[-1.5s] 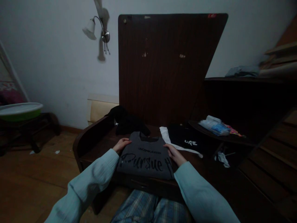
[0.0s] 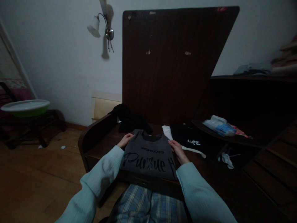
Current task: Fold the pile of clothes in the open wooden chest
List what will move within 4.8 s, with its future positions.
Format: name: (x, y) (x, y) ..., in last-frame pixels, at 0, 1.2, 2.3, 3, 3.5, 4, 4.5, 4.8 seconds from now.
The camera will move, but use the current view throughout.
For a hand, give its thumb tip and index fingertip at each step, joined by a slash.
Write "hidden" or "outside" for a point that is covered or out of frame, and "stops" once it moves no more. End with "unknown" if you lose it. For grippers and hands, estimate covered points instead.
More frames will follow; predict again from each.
left hand: (135, 135)/(132, 138) (134, 139)/(134, 130) (129, 144)/(129, 140) (124, 158)/(126, 149) (129, 158)/(129, 152) (124, 168)/(126, 152) (124, 165)/(121, 155) (124, 161)/(124, 163)

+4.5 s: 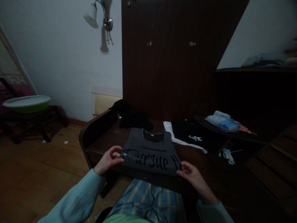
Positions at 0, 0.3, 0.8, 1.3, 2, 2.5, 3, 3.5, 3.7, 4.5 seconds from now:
grey T-shirt with black lettering: (150, 152) (151, 153) (150, 154) (149, 156) (154, 155) (195, 123) (191, 130) (190, 133) stops
left hand: (124, 161)/(122, 151) (125, 157)/(124, 158) (125, 155)/(122, 161) (129, 150)/(124, 145) (136, 150)/(138, 138) (174, 125)/(177, 116) (174, 129)/(173, 123) (147, 132)/(147, 124) (145, 133)/(145, 127) (142, 130)/(142, 129)
right hand: (176, 172)/(177, 170) (179, 165)/(176, 169) (174, 164)/(178, 170) (174, 155)/(175, 159) (168, 151)/(166, 144) (210, 123)/(211, 118) (204, 126)/(207, 123) (188, 129)/(193, 128) (191, 127)/(196, 128) (169, 129)/(167, 125)

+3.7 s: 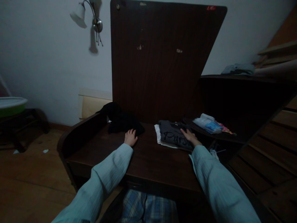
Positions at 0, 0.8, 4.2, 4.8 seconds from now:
plain black top: (123, 121) (122, 124) (133, 159) (131, 152)
left hand: (136, 137)/(135, 130) (132, 134)/(133, 133) (114, 130)/(108, 125) unknown
right hand: (181, 130)/(185, 130) (160, 132)/(158, 128) (138, 148)/(138, 148) (142, 143)/(140, 143)

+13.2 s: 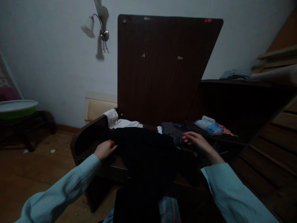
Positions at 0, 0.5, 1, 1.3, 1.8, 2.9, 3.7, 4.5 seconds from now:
plain black top: (149, 162) (145, 164) (146, 167) (144, 166) (137, 164) (140, 174) (137, 177) (138, 171)
left hand: (118, 147)/(114, 150) (125, 145)/(126, 147) (132, 140)/(134, 141) (125, 142)/(125, 142) unknown
right hand: (188, 132)/(187, 134) (151, 153)/(154, 154) (152, 162)/(149, 161) (159, 164)/(155, 161) (199, 128)/(195, 129) (160, 140)/(154, 138) (154, 145)/(156, 137) (139, 138)/(145, 128)

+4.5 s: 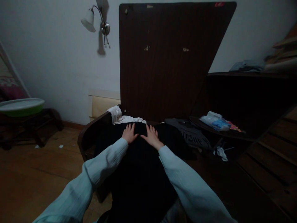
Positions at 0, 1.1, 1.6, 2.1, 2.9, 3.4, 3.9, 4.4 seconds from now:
left hand: (137, 134)/(133, 124) (138, 142)/(135, 136) (137, 142)/(135, 136) (137, 142)/(135, 137) (137, 143)/(135, 138) (136, 144)/(135, 138) (135, 143)/(135, 138) (134, 142)/(135, 139)
right hand: (143, 135)/(148, 125) (141, 144)/(141, 139) stops

